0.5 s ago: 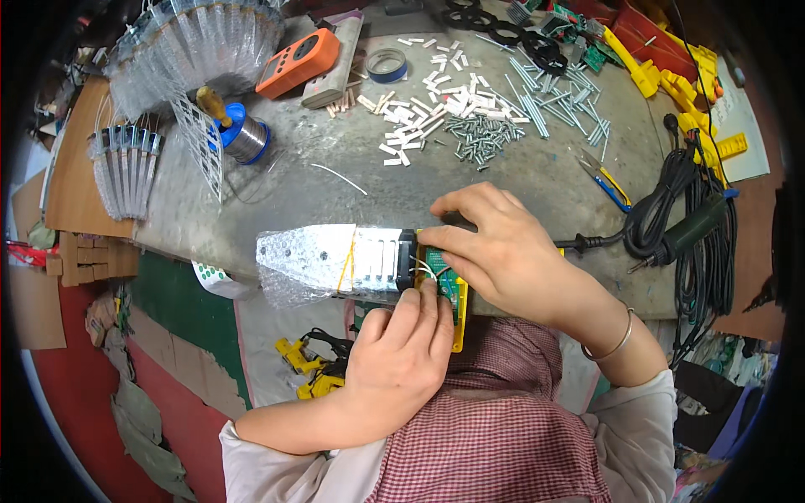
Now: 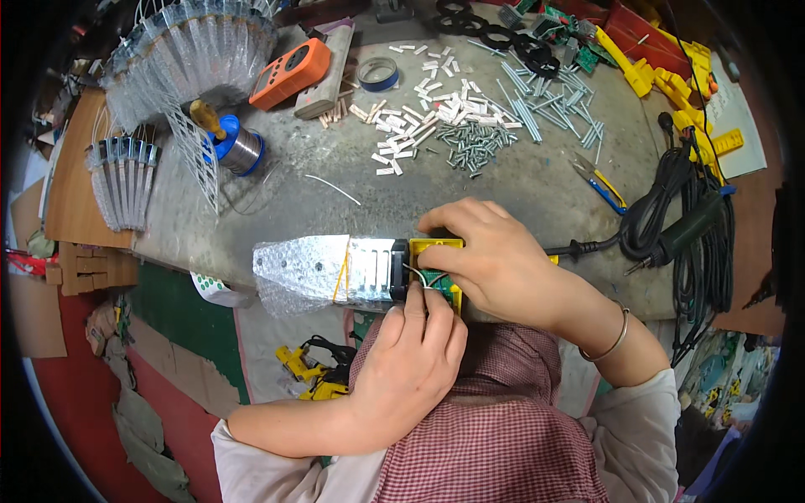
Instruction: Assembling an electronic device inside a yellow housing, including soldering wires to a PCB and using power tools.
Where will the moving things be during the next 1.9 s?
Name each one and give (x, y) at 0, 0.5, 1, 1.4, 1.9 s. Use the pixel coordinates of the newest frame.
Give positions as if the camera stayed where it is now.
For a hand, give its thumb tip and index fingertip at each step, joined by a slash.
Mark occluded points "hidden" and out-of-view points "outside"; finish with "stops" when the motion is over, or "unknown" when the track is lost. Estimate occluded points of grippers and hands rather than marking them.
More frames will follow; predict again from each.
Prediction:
black power cord: (576, 249) (576, 249) (582, 257) (562, 269) (547, 277)
left hand: (438, 344)/(440, 310) (447, 343)/(444, 308) (442, 324)/(441, 307) (438, 324)/(482, 255) (450, 323)/(487, 272)
right hand: (450, 273)/(430, 260) (469, 273)/(432, 259) (594, 266)/(593, 240) (571, 282)/(569, 263) (564, 288)/(560, 269)

